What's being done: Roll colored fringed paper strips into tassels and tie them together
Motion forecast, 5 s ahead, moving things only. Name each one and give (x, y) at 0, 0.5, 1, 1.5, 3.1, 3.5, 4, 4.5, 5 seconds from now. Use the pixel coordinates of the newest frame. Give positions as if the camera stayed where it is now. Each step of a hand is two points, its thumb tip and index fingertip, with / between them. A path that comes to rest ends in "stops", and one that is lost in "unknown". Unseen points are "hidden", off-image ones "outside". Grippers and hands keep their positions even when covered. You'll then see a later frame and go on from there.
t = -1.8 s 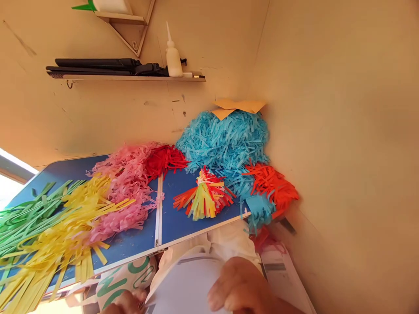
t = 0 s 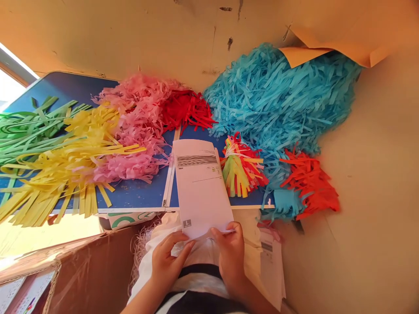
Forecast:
white printed packaging pouch: (201, 188) (199, 188) (194, 190) (187, 191) (189, 193) (231, 181) (227, 260) (238, 225) (233, 229)
left hand: (191, 241)/(188, 241) (192, 245)/(192, 247) (192, 240)/(182, 223) (187, 227)/(193, 215) (183, 251)/(183, 232) (201, 238)/(205, 246) (216, 236)/(220, 232) (224, 211)/(223, 198) (211, 213)/(211, 219)
right hand: (215, 228)/(228, 230) (214, 226)/(227, 225) (211, 222)/(224, 219) (208, 228)/(221, 223) (213, 242)/(217, 225) (221, 236)/(212, 227) (233, 217)/(238, 208) (272, 196)/(275, 199) (268, 204)/(273, 204)

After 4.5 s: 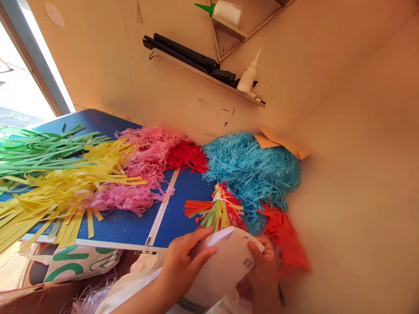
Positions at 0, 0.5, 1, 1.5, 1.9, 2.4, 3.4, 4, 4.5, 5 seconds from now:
white printed packaging pouch: (223, 264) (218, 268) (211, 274) (215, 286) (215, 288) (212, 275) hidden hidden outside outside
orange paper sheet: (286, 144) (286, 144) (286, 144) (286, 144) (286, 144) (286, 144) (286, 144) (321, 141) (274, 303) (261, 300)
left hand: (214, 246)/(214, 234) (203, 246)/(203, 252) (209, 249)/(214, 250) (210, 260)/(216, 260) (211, 253)/(213, 266) (189, 237)/(188, 242) unknown
right hand: (250, 239)/(254, 244) (247, 247)/(252, 250) (232, 259)/(226, 244) (228, 258)/(217, 257) (223, 260)/(212, 257) (248, 256)/(237, 257) (267, 200)/(263, 203) (353, 155)/(349, 156) outside (258, 276)/(255, 284)

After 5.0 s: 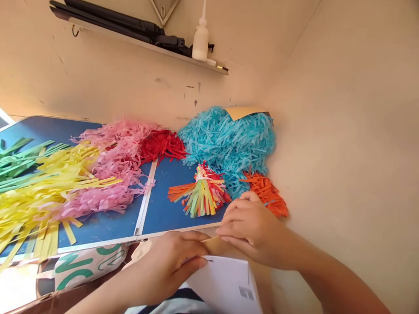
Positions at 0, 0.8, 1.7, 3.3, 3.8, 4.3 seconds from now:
white printed packaging pouch: (224, 286) (209, 251) (214, 242) hidden (211, 271) (171, 211)
orange paper sheet: (232, 251) (219, 210) (214, 210) (260, 179) (260, 186) (260, 186)
left hand: (207, 258)/(210, 274) (191, 228)/(191, 242) (193, 237)/(192, 244) unknown
right hand: (221, 233)/(220, 240) (265, 217)/(264, 217) (203, 239)/(204, 246) (279, 177)/(275, 181) (251, 217)/(247, 207) (197, 214)/(190, 209)

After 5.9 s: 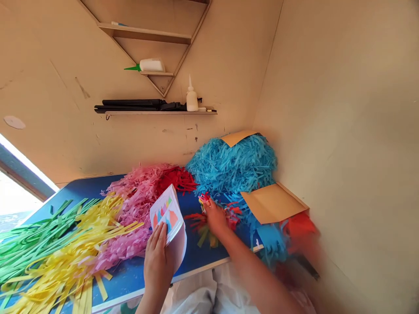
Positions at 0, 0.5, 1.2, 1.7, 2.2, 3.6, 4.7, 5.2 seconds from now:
white printed packaging pouch: (169, 222) (190, 218) (197, 216) (194, 219) (195, 220) (198, 224) (205, 230) (204, 243)
multicolored tassel bundle: (214, 220) (223, 234) (242, 263) (240, 276) (233, 270) (237, 261) (234, 264) hidden
left hand: (164, 243)/(166, 222) (191, 232)/(194, 217) (203, 231)/(204, 218) (207, 233)/(211, 221) (208, 234)/(211, 222) (214, 235)/(216, 225) (206, 222)/(204, 211) (189, 214)/(185, 211)

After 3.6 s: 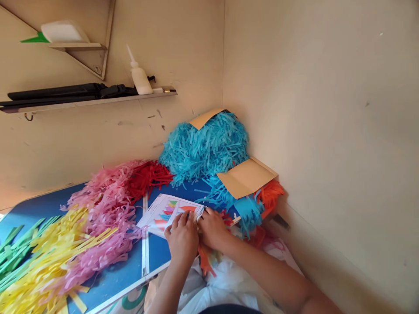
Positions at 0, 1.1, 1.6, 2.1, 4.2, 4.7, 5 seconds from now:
white printed packaging pouch: (174, 217) (183, 221) (187, 232) (187, 226) (171, 220) (197, 236) (179, 264)
multicolored tassel bundle: (206, 244) (207, 247) hidden hidden (200, 201) (195, 208) (178, 263)
left hand: (191, 223)/(193, 213) (180, 214)/(178, 203) (167, 209)/(164, 207) (164, 207)/(162, 213) (151, 230)/(151, 223) unknown
right hand: (200, 231)/(195, 221) (195, 236)/(189, 227) unknown

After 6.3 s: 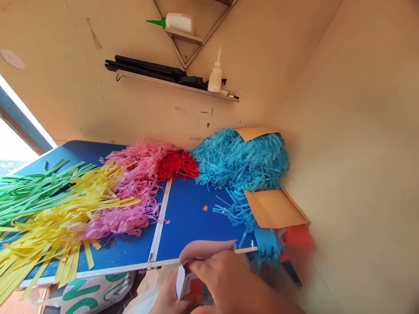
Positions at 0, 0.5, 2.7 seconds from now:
white printed packaging pouch: (200, 270) (197, 267) (217, 275)
multicolored tassel bundle: (194, 283) (201, 255) (221, 260)
left hand: (199, 290)/(197, 274) (192, 278)/(189, 266) (208, 281)/(205, 260)
right hand: outside/(188, 267) (221, 266)/(219, 234) (261, 266)/(255, 266)

